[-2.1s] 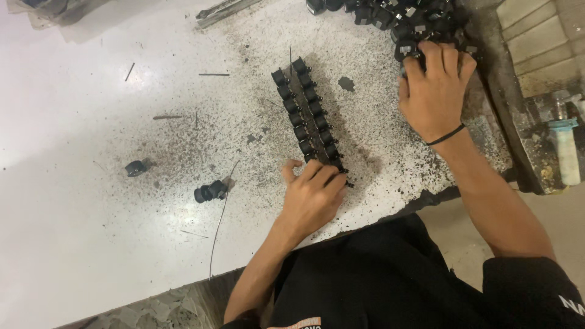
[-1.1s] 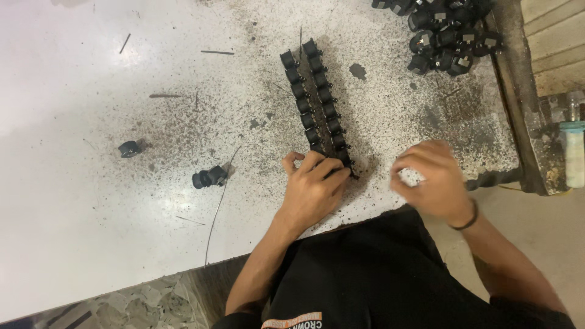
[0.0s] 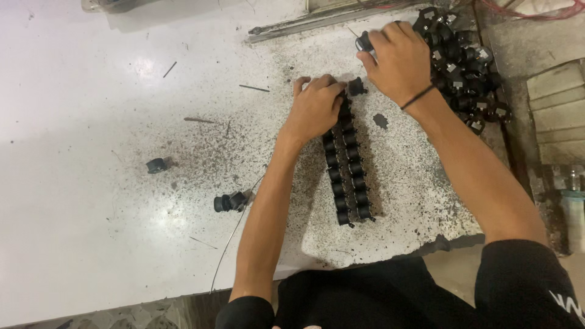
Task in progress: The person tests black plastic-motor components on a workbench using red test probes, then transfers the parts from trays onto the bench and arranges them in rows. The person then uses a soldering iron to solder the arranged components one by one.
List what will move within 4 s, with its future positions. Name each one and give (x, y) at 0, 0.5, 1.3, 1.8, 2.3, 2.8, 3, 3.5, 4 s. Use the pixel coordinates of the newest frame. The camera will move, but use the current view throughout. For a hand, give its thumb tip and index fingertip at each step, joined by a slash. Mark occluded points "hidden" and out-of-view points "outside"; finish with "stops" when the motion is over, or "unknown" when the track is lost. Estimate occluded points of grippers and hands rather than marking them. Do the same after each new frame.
black plastic motor component: (365, 42) (384, 114) (362, 101) hidden hidden hidden hidden hidden hidden
black plastic motor component: hidden hidden (403, 80) (365, 117) hidden hidden hidden hidden hidden
black plastic motor component: hidden hidden hidden hidden (381, 144) (366, 138) hidden hidden hidden
black plastic motor component: hidden hidden hidden hidden hidden (427, 108) (385, 157) (369, 151) hidden
black plastic motor component: hidden hidden hidden hidden hidden hidden hidden (440, 92) (378, 165)
left hand: (338, 100)/(344, 88) (354, 87)/(360, 75) (358, 98)/(370, 81) (361, 110)/(371, 94) (365, 129)/(375, 97) (369, 134)/(381, 92) (368, 145)/(379, 93) (372, 146)/(384, 88) (369, 163)/(389, 87)
right hand: (361, 59)/(371, 46) (383, 122)/(390, 104) (400, 93)/(401, 86) (377, 118)/(383, 114) (382, 146)/(390, 138) (426, 115)/(429, 113) (387, 161)/(393, 154) (424, 106)/(441, 94) (383, 167)/(390, 165)

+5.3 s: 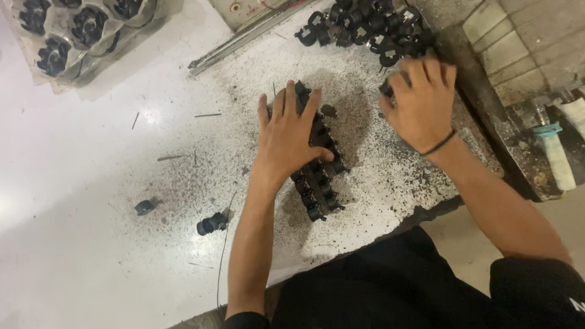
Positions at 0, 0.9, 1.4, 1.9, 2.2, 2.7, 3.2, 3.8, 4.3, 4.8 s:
black plastic motor component: (388, 88) (344, 177) (345, 179) stops
black plastic motor component: hidden (403, 107) (370, 182) (351, 193) stops
black plastic motor component: hidden hidden hidden hidden (372, 93) (320, 81) (325, 83) hidden hidden hidden
black plastic motor component: hidden hidden hidden hidden hidden (326, 34) (357, 95) (330, 90) hidden hidden
black plastic motor component: hidden hidden hidden hidden hidden hidden hidden (346, 34) (338, 107) hidden
left hand: (332, 160)/(319, 90) (345, 186)/(344, 180) (347, 189)/(346, 183) (346, 187)/(348, 182) (316, 121)/(317, 116) (307, 93)/(308, 80) (320, 84)/(323, 75) (329, 95)/(333, 77) (331, 98)/(336, 78) (341, 116)/(342, 77)
right hand: (379, 97)/(392, 84) (405, 115)/(409, 110) (375, 183)/(387, 181) (393, 110)/(403, 99) (385, 102)/(373, 90) (324, 51)/(330, 41) (358, 107)/(355, 87) (350, 47)/(343, 40) (347, 102)/(355, 99) (363, 118)/(369, 115)

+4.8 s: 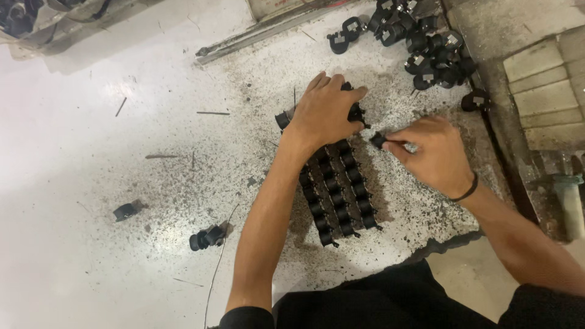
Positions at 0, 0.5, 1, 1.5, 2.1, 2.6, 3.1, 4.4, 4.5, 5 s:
black plastic motor component: (378, 141) (360, 138) hidden hidden hidden hidden hidden (358, 135) stops
black plastic motor component: hidden (414, 65) (368, 148) hidden hidden hidden hidden (367, 151) stops
black plastic motor component: hidden hidden hidden (385, 175) (373, 166) stops
black plastic motor component: hidden hidden (450, 90) (450, 90) (450, 90) (400, 189) (406, 185) hidden hidden hidden
black plastic motor component: hidden hidden hidden hidden hidden hidden hidden (413, 142) (415, 144) (390, 212)
left hand: (358, 131)/(366, 90) (364, 139)/(368, 82) (361, 145)/(361, 87) (368, 162)/(378, 83) (366, 161)/(374, 88) (371, 176)/(383, 88) (369, 175)/(379, 88) (378, 205)/(385, 196) (377, 204)/(383, 196) (378, 203)/(380, 201)
right hand: (383, 137)/(388, 135) (406, 75)/(405, 73) (382, 146)/(387, 139) (388, 179)/(391, 173) (418, 127)/(413, 118) (386, 198)/(389, 190) (468, 123)/(471, 111) (413, 153)/(412, 137) (415, 162)/(410, 143) (385, 218)/(395, 214)

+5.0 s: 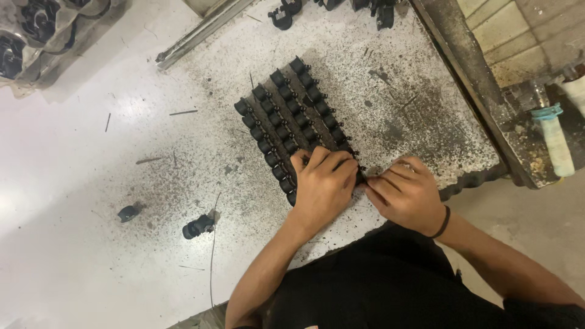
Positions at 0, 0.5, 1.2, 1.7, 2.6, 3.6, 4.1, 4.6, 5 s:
black plastic motor component: hidden (366, 35) (316, 47) (321, 50) hidden hidden hidden hidden hidden
black plastic motor component: hidden hidden (339, 2) (341, 62) (331, 60) hidden hidden hidden hidden
black plastic motor component: hidden hidden hidden hidden (345, 87) (336, 74) hidden hidden hidden
black plastic motor component: hidden hidden hidden hidden hidden outside (370, 50) (372, 116) (356, 110)
left hand: (353, 171)/(354, 168) (312, 99)/(312, 90) (302, 63)/(303, 44) (321, 52)/(325, 40) (335, 70)/(337, 52) (340, 86)/(340, 52) (350, 104)/(342, 44) stops
right hand: (365, 184)/(374, 179) (366, 42)/(372, 42) (342, 17)/(327, 5) (355, 67)/(354, 58) (360, 91)/(359, 82) (354, 97)/(363, 93) (376, 56)/(375, 40) (376, 113)/(379, 111) (401, 40)/(398, 25)

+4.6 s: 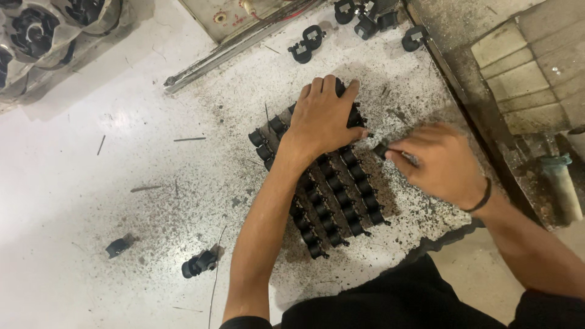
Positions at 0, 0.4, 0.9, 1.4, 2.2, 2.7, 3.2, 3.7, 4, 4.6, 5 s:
black plastic motor component: (382, 150) (366, 144) stops
black plastic motor component: (414, 38) (414, 38) (385, 169) (373, 158) stops
black plastic motor component: hidden hidden hidden hidden (385, 124) (377, 150) (391, 162) (389, 183) (381, 176) hidden hidden
black plastic motor component: hidden hidden hidden hidden hidden (437, 114) (437, 114) (437, 114) (437, 114) (397, 201) (389, 192)
left hand: (363, 137)/(354, 83) (364, 137)/(355, 82) (370, 153)/(368, 75) (367, 152)/(362, 82) (364, 153)/(358, 76) (366, 167)/(369, 157) (366, 167)/(369, 162) (369, 168)/(370, 165) (370, 169)/(371, 164) (377, 182)/(377, 178) (376, 183)/(380, 175)
right hand: (388, 148)/(390, 146) (412, 80)/(410, 66) (391, 174)/(394, 166) (366, 45)/(377, 6) (414, 132)/(409, 115) (392, 162)/(391, 144) (398, 180)/(396, 167) (398, 191)/(398, 179) (392, 178)/(397, 173) (407, 202)/(413, 200) (431, 164)/(442, 153)

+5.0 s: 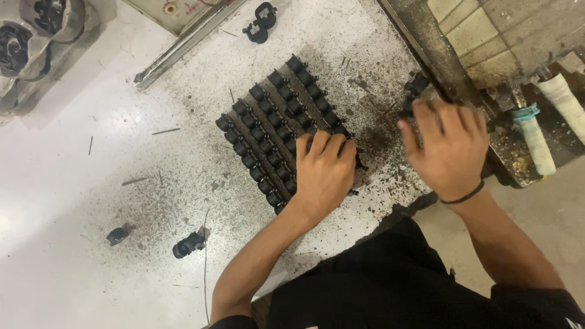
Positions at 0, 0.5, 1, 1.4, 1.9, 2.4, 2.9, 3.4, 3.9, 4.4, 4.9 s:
black plastic motor component: (408, 108) (364, 177) (361, 172) stops
black plastic motor component: (417, 84) (417, 84) (411, 70) hidden hidden hidden hidden hidden hidden hidden hidden
black plastic motor component: (117, 236) (117, 236) (117, 236) (117, 236) (105, 240) (158, 141) (222, 21) (222, 21) hidden hidden hidden
thin solder wire: (204, 269) (204, 269) (204, 269) (204, 269) (204, 269) (204, 269) (199, 238) (194, 207) hidden hidden hidden
soldering iron with white handle and teal collar: (532, 131) (532, 131) (532, 131) (532, 131) (532, 131) (532, 131) (532, 131) (532, 130) (532, 129) (544, 211) (433, 194)
left hand: (347, 154)/(350, 146) (355, 167)/(357, 162) (313, 129)/(309, 125) (187, 149)/(170, 137) (152, 217)/(122, 212) (169, 177)/(161, 174) (220, 31)/(199, 12) (204, 209)/(201, 205) (223, 225)/(228, 218) (418, 236)/(429, 234) (429, 201)/(439, 194)
right hand: (401, 129)/(409, 117) (373, 190)/(376, 184) (406, 87)/(395, 70) (380, 79)/(373, 66) (428, 115)/(432, 102) (409, 132)/(417, 121) (400, 138)/(407, 127) (406, 136)/(410, 127) (521, 130)/(544, 123) (516, 195)/(543, 192) (411, 241)/(430, 200)

